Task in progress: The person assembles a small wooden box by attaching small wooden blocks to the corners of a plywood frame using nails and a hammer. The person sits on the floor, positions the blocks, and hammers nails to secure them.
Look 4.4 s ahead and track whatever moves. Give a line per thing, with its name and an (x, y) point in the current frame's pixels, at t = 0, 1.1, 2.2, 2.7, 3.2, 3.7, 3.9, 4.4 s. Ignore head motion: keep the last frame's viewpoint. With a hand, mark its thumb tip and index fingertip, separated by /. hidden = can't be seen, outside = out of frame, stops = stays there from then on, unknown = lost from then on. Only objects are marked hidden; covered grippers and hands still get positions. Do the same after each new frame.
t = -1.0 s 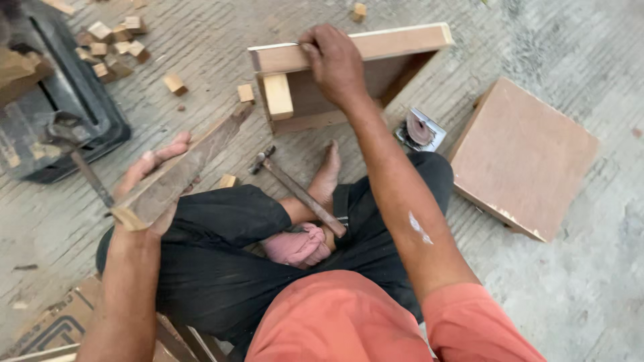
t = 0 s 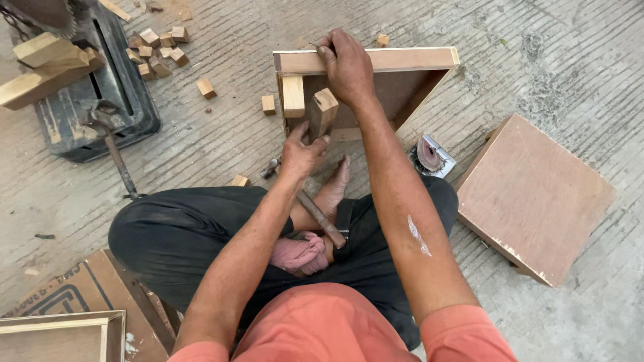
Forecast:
plywood box frame with corner blocks: (370, 90) (372, 89) (386, 90) (395, 109) (384, 113) (377, 120) (371, 115) (356, 111)
long wooden stick: (319, 123) (313, 118) (328, 126) (312, 146) (306, 127) (299, 129) (294, 127) (292, 148)
small metal nail: hidden hidden outside (292, 20) (277, 35) (259, 54) (247, 52) (231, 54)
left hand: (326, 139)/(315, 124) (310, 53)/(310, 48) (308, 6)/(313, 14) (291, 29)/(297, 35) (277, 46)/(285, 51) (259, 63)/(268, 68) (248, 62)/(258, 66) (234, 63)/(243, 67)
right hand: (322, 47)/(328, 46) (318, 53)/(324, 49) (329, 110)/(345, 83) (309, 131)/(318, 105) (303, 134)/(312, 109) (297, 137)/(306, 118) (290, 133)/(300, 114) (344, 92)/(310, 66)

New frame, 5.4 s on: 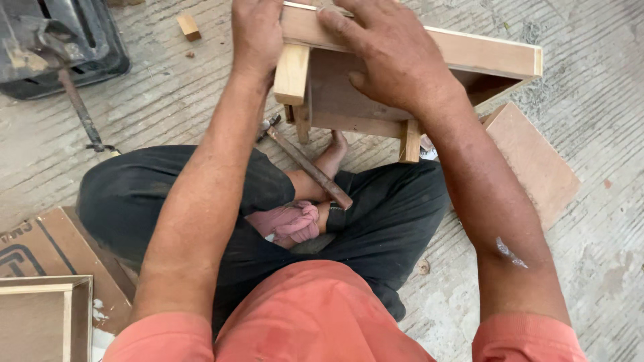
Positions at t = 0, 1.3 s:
right hand: (359, 56)/(331, 13) (301, 25)/(296, 15)

